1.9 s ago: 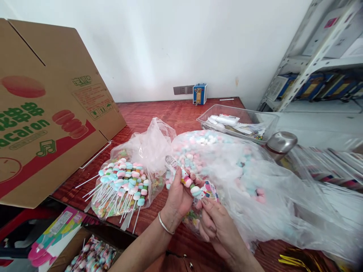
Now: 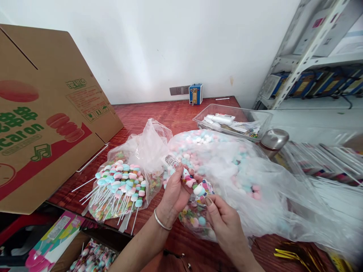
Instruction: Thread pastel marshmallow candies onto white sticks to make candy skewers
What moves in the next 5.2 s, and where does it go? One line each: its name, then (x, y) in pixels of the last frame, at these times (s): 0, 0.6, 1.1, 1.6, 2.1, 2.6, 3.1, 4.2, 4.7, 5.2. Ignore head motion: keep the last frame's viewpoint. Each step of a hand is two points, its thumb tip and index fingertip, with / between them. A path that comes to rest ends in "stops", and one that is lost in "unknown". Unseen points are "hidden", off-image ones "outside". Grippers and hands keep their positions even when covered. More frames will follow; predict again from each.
pastel marshmallow skewer: (192, 184) (188, 182) (190, 182) (191, 179) (197, 178) (195, 179) (192, 173) (192, 176) (195, 168) (196, 165)
printed clear candy wrapper: (179, 169) (175, 169) (179, 166) (180, 166) (184, 159) (185, 165) (187, 165) (188, 170) (194, 165) (195, 163)
left hand: (184, 162)/(187, 168) (181, 162)/(185, 168) (182, 163)/(191, 169) (185, 162)/(187, 165) (192, 172)/(195, 161) (190, 166)/(195, 167) (191, 167)/(198, 168) (190, 163)/(195, 162) (204, 175)/(208, 173) (203, 180)/(207, 188)
right hand: (206, 199)/(201, 205) (199, 201)/(196, 194) (201, 193)/(199, 204) (204, 195)/(204, 203) (208, 195)/(205, 203) (205, 200)/(202, 193) (204, 203)/(202, 209) (203, 195)/(199, 203) (203, 191)/(196, 188) (207, 195)/(200, 196)

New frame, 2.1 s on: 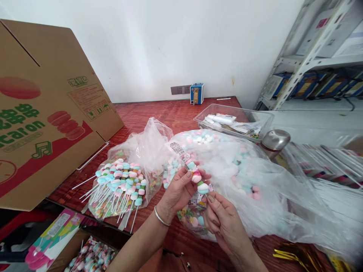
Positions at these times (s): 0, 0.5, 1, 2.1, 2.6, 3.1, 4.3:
pastel marshmallow skewer: (197, 178) (195, 179) (192, 172) (191, 176) (195, 168) (196, 164) (201, 204)
printed clear candy wrapper: (184, 158) (185, 164) (187, 164) (188, 169) (194, 164) (195, 162) (201, 198)
left hand: (192, 171)/(195, 160) (190, 166)/(195, 166) (191, 167)/(198, 168) (190, 162)/(195, 162) (203, 175)/(208, 173) (203, 179)/(206, 187) (209, 227)/(209, 230)
right hand: (208, 194)/(204, 202) (205, 199)/(202, 193) (204, 202)/(201, 208) (202, 195)/(198, 202) (203, 190)/(195, 187) (206, 194)/(200, 195) (204, 221)/(203, 243)

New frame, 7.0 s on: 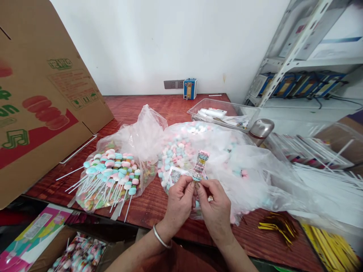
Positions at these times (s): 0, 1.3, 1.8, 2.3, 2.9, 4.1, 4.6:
pastel marshmallow skewer: (199, 168) (186, 211) (90, 223) hidden hidden hidden hidden
printed clear candy wrapper: (200, 165) (184, 218) (89, 224) hidden hidden hidden hidden
printed clear candy wrapper: hidden hidden hidden (186, 180) (185, 177) (181, 175) (176, 176)
left hand: (195, 182)/(197, 187) (151, 193)/(200, 209) (101, 222)/(105, 213) (111, 256)/(111, 259) (200, 192)/(205, 187) (178, 169)/(178, 179) (175, 173)/(175, 174)
right hand: (199, 185)/(196, 186) (201, 198)/(198, 197) (143, 226)/(145, 222) (207, 182)/(205, 181) (199, 176)/(195, 177) (192, 174)/(195, 188) (195, 174)/(192, 180)

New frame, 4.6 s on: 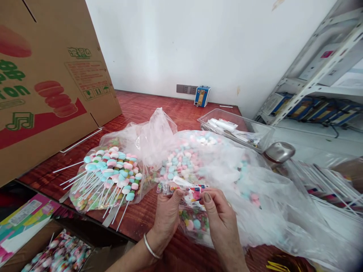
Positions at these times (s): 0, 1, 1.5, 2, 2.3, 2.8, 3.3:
printed clear candy wrapper: (183, 191) (190, 194) (185, 193) (185, 195) (185, 194) (180, 194) (38, 251)
left hand: (183, 188)/(180, 188) (191, 193)/(190, 193) (181, 184)/(177, 188) (189, 195)/(186, 194) (189, 192)/(186, 197) (181, 187)/(180, 193) (32, 232)/(42, 242)
right hand: (205, 194)/(200, 199) (198, 198)/(197, 198) (220, 198)/(207, 193) (199, 200)/(192, 202) (198, 205)/(193, 210) (200, 212)/(199, 200) (115, 189)/(116, 196)

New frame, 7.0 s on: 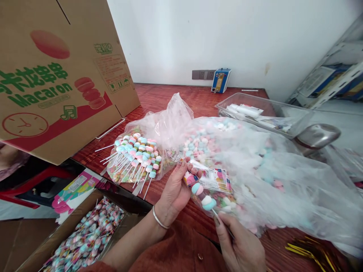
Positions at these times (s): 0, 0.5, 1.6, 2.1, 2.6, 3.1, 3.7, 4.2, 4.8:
printed clear candy wrapper: (184, 171) (185, 167) (189, 165) (193, 161) (190, 162) (188, 164) (199, 168) stops
pastel marshmallow skewer: (198, 190) (196, 187) (199, 183) (201, 181) (204, 179) (198, 178) (203, 176) (203, 175) (201, 172)
left hand: (187, 160)/(189, 159) (187, 159)/(190, 161) (188, 159)/(196, 164) (196, 162)/(202, 167) (191, 151)/(195, 158) (190, 153)/(195, 161) (198, 157)/(204, 160) (199, 155)/(203, 158) (198, 158)/(206, 165)
right hand: (217, 221)/(213, 222) (211, 213)/(206, 211) (212, 204)/(209, 205) (208, 202)/(205, 199) (216, 201)/(214, 195) (214, 200)/(207, 211) (216, 201)/(210, 205) (216, 198)/(211, 197) (216, 189)/(211, 200)

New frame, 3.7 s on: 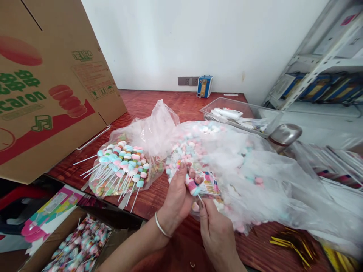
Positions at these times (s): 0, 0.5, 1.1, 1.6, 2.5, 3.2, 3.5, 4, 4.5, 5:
printed clear candy wrapper: (184, 174) (185, 174) (186, 176) (186, 172) (187, 173) (198, 183) (207, 189) (215, 198) (221, 214) (215, 206)
pastel marshmallow skewer: (189, 181) (189, 180) (187, 177) (186, 172) (186, 172) (198, 182) (207, 189) (215, 198) (218, 213) (213, 206)
left hand: (183, 162)/(189, 165) (183, 160)/(188, 163) (183, 163)/(192, 169) (198, 174)/(198, 180) (201, 181)/(203, 179) (203, 200)/(202, 201) (205, 201)/(205, 204) (207, 204)/(206, 209) (201, 208)/(205, 213) (198, 203)/(199, 208)
right hand: (202, 205)/(198, 210) (203, 202)/(198, 202) (202, 193)/(199, 205) (201, 199)/(196, 199) (204, 195)/(203, 185) (214, 216)/(209, 222) (262, 239)/(258, 235) (284, 257)/(276, 259) (276, 249)/(267, 242) (272, 258)/(261, 245)

